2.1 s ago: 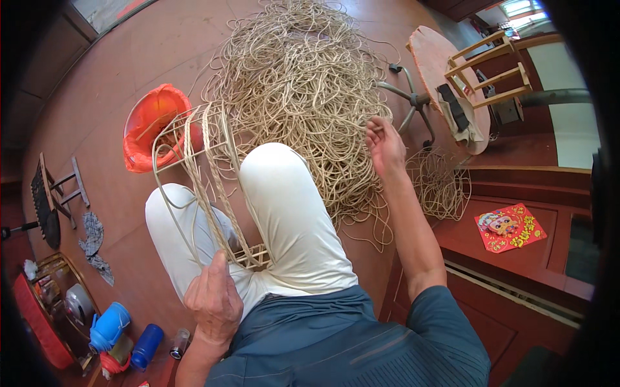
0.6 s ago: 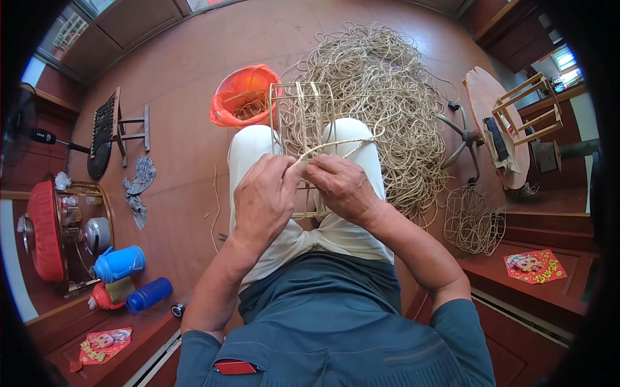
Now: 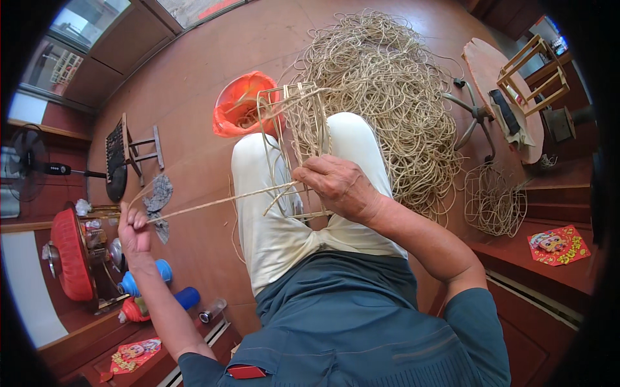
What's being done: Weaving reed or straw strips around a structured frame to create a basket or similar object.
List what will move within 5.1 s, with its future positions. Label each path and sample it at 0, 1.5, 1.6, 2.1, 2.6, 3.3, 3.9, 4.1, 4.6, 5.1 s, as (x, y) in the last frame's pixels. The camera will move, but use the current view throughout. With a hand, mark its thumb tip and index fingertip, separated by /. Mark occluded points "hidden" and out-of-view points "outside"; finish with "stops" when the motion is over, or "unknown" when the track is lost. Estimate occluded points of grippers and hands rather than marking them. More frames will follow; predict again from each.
long straw cord: (228, 199) (285, 202) (282, 200) (232, 209) (264, 190) (263, 191) (252, 189) (260, 185) (283, 178) (288, 185)
left hand: (121, 202)/(125, 209) (265, 221)/(265, 216) (250, 221)/(252, 226) (104, 250)/(104, 251) (230, 199)/(232, 204) (220, 189)/(221, 176) (209, 205)/(208, 203) (224, 197)/(222, 179) (261, 188)/(259, 172) (283, 198)/(272, 187)

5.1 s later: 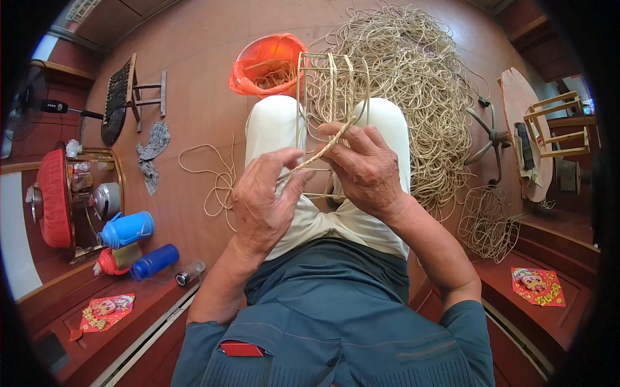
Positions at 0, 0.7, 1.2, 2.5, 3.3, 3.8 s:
long straw cord: (312, 160) (306, 147) (295, 137) (315, 152) (315, 143) (316, 147)
left hand: (304, 173)/(295, 158) (304, 158)/(297, 167) (299, 145)/(300, 169) (298, 161)/(301, 152) (306, 154)/(301, 153) (313, 159)/(308, 153)

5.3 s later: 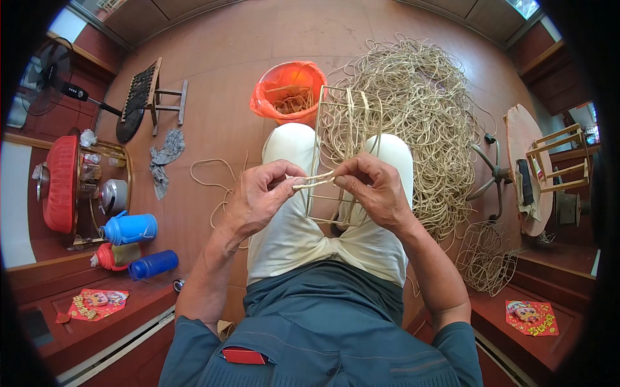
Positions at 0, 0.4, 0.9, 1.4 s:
left hand: (298, 184)/(301, 183) (299, 179)/(305, 176) (307, 178)/(310, 174) (312, 179)/(316, 174)

